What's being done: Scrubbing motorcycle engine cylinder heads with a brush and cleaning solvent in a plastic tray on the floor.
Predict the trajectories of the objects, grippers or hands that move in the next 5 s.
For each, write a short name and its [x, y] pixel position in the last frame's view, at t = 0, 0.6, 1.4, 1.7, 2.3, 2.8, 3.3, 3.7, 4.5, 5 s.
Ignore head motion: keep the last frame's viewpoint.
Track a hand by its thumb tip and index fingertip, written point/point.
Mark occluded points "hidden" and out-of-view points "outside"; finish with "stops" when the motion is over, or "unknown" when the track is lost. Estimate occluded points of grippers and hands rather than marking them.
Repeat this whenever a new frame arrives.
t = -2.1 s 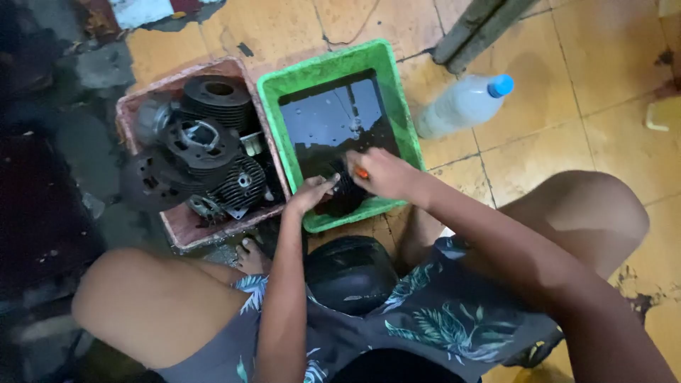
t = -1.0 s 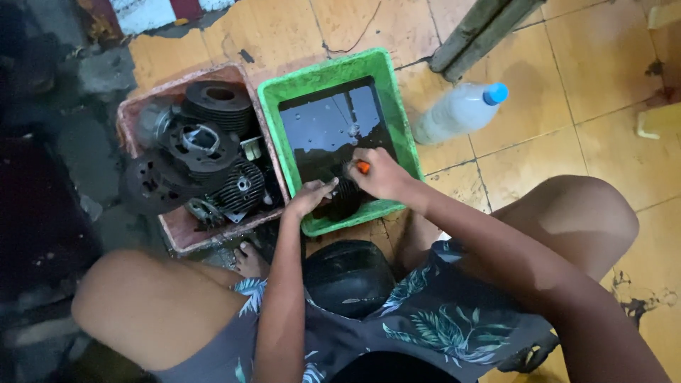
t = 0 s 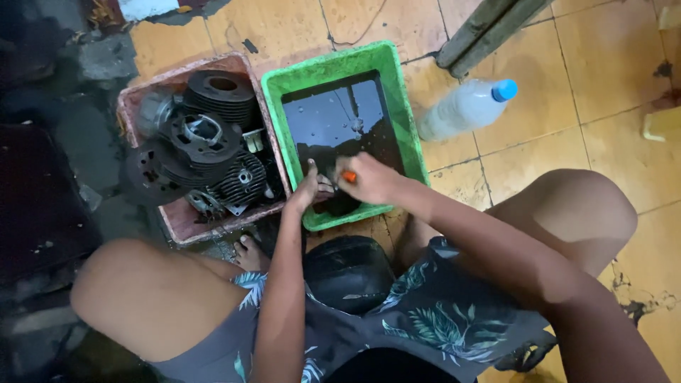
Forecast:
orange-handled brush: [348, 177] [346, 181] [347, 168] [348, 163] [345, 164] [343, 167] [342, 166] [340, 172] [345, 170] [350, 161]
right hand: [338, 184]/[339, 182] [341, 186]/[340, 185] [338, 179]/[338, 175] [339, 168]/[338, 166] [339, 167]/[339, 168] [335, 175]/[337, 180] [332, 171]/[334, 169] [333, 185]/[336, 184] [339, 173]/[345, 180] [346, 165]/[358, 178]

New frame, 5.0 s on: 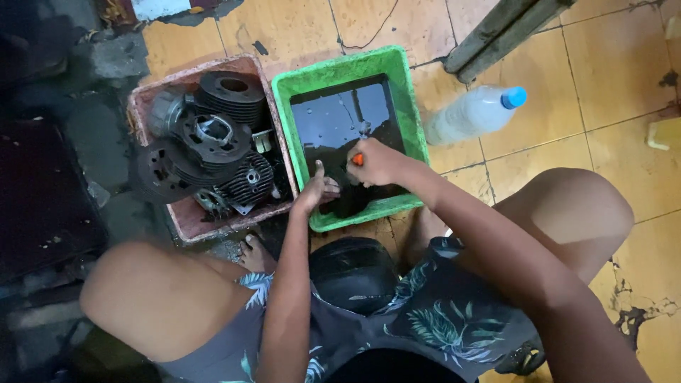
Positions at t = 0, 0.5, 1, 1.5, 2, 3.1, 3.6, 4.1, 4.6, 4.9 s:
orange-handled brush: [358, 162] [371, 173] [375, 170] [372, 177] [373, 184] [366, 190] [369, 174] [369, 169] [373, 196] [369, 188]
left hand: [317, 161]/[338, 184] [327, 160]/[336, 183] [346, 175]/[340, 186] stops
right hand: [353, 166]/[364, 179] [359, 183]/[362, 180] [366, 171]/[369, 173] [362, 182]/[367, 182] [366, 188]/[367, 194] [362, 198]/[368, 203] [357, 177]/[364, 182] [360, 177]/[364, 181] [365, 212]/[369, 206] [364, 193]/[371, 189]

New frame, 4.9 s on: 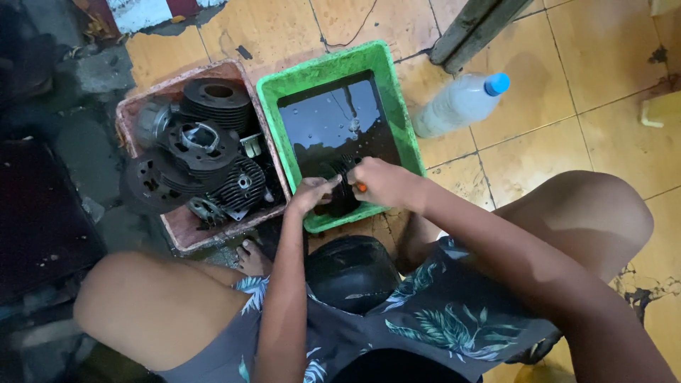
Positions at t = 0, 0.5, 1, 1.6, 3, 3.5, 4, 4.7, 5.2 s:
orange-handled brush: [361, 187] [359, 187] [362, 170] [363, 170] [351, 152] [346, 148] [344, 150] [346, 148] [343, 144]
right hand: [356, 192]/[363, 188] [352, 192]/[362, 193] [352, 180]/[365, 190] [355, 180]/[360, 187] [345, 151]/[353, 162] [336, 146]/[350, 158] [339, 153]/[348, 146] [340, 151]/[352, 162] [336, 139]/[351, 149]

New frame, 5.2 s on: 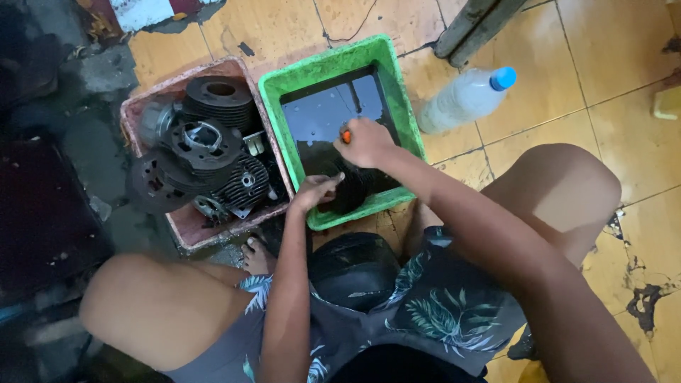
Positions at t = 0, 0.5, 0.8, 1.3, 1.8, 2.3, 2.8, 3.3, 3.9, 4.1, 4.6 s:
orange-handled brush: [347, 141] [346, 144] [350, 152] [350, 158] [344, 139] [337, 132] [334, 142] [323, 136] [323, 134] [323, 133] [334, 137]
right hand: [340, 137]/[355, 146] [339, 137]/[351, 150] [340, 144]/[355, 156] [343, 145]/[358, 157] [337, 135]/[348, 148] [330, 133]/[342, 140] [320, 133]/[332, 137] [316, 135]/[327, 139] [315, 132]/[330, 142] [315, 130]/[330, 140] [327, 135]/[341, 147]

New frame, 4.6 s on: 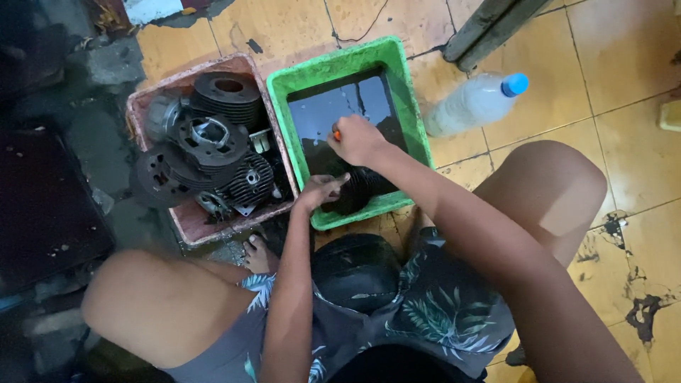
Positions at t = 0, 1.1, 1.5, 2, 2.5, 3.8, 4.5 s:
orange-handled brush: [339, 138] [395, 153] [388, 155] [398, 159] [397, 165] [394, 163] [402, 162]
left hand: [346, 179]/[338, 187] [345, 174]/[336, 182] [344, 175]/[335, 182] [345, 173]/[335, 179] [345, 171]/[330, 176] stops
right hand: [332, 136]/[346, 148] [386, 161]/[394, 168] [386, 153]/[384, 160] [393, 159]/[391, 161] [395, 156]/[395, 159] [394, 157]/[388, 159] [401, 155]/[395, 157]

